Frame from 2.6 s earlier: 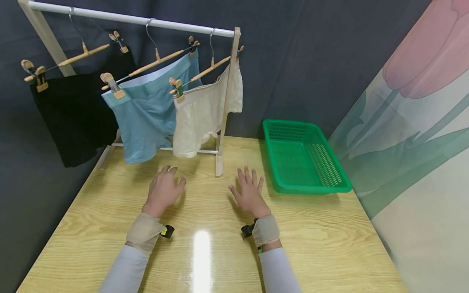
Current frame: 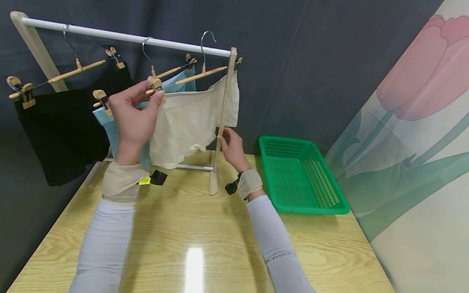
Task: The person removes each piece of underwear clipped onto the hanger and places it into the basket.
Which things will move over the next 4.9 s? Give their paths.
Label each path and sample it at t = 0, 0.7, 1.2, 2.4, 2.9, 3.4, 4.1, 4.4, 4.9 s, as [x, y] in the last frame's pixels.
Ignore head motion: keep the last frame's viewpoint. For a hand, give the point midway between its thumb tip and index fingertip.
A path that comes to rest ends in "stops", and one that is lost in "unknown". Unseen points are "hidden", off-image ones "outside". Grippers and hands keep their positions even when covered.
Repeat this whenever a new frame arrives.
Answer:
cream underwear: [189, 122] [167, 140] [158, 160] [196, 182] [213, 183] [215, 191] stops
wooden clip hanger: [203, 74] [180, 94] [170, 118] [206, 147] [230, 156] [234, 162] stops
left hand: [163, 84] [131, 105] [115, 131] [153, 147] [181, 150] [188, 153] [195, 151] stops
right hand: [224, 133] [223, 134] [224, 134] [281, 147] [255, 161] [247, 165] stops

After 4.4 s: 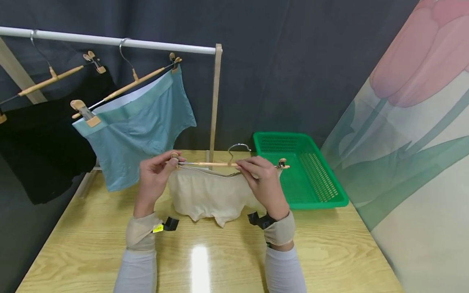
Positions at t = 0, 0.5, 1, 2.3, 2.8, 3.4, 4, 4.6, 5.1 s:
cream underwear: [214, 194] [210, 196] [211, 197] [211, 198] [211, 198] [227, 212] stops
left hand: [184, 157] [181, 157] [182, 156] [181, 157] [180, 157] [182, 155] [182, 151] [206, 163] [216, 168]

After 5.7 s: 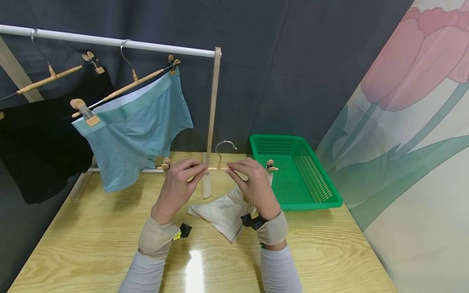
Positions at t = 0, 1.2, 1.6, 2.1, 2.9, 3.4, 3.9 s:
left hand: [214, 171] [206, 168] [206, 168] [205, 168] stops
right hand: [232, 170] [264, 156] [262, 163] [262, 164] [261, 163] [259, 161] [258, 158]

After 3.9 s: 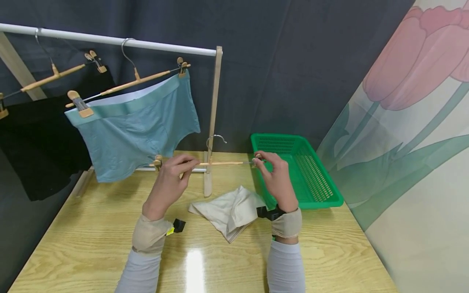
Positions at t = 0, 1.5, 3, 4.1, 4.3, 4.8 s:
wooden clip hanger: [211, 164] [156, 148] [160, 93] [166, 78] [166, 78] [168, 84]
left hand: [202, 165] [145, 152] [147, 97] [154, 83] [155, 83] [157, 88]
right hand: [259, 157] [218, 129] stops

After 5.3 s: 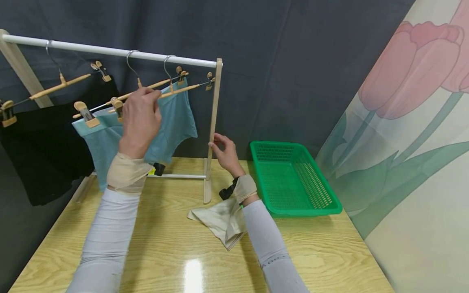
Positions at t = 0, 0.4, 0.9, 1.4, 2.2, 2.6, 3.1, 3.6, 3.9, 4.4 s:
cream underwear: [224, 221] [224, 221] [224, 221] [224, 221] [242, 219] [240, 219] [238, 220] [230, 222] [228, 224] [228, 220]
left hand: [162, 96] [167, 97] [196, 148] [222, 201] [243, 216] [241, 221] [237, 230] [228, 231] [222, 228] [221, 222]
right hand: [216, 139] [216, 139] [215, 139] [231, 152] [319, 176] [331, 187] stops

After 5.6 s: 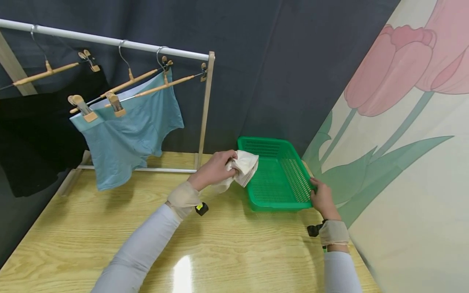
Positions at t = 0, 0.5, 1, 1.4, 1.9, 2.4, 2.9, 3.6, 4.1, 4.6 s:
cream underwear: [241, 168] [257, 169] [267, 176] [270, 190] [272, 189] [272, 190] [275, 191] [269, 189] stops
left hand: [242, 167] [260, 164] [270, 169] [272, 176] [269, 196] [266, 194] [272, 188] [272, 207] [261, 201] [226, 191]

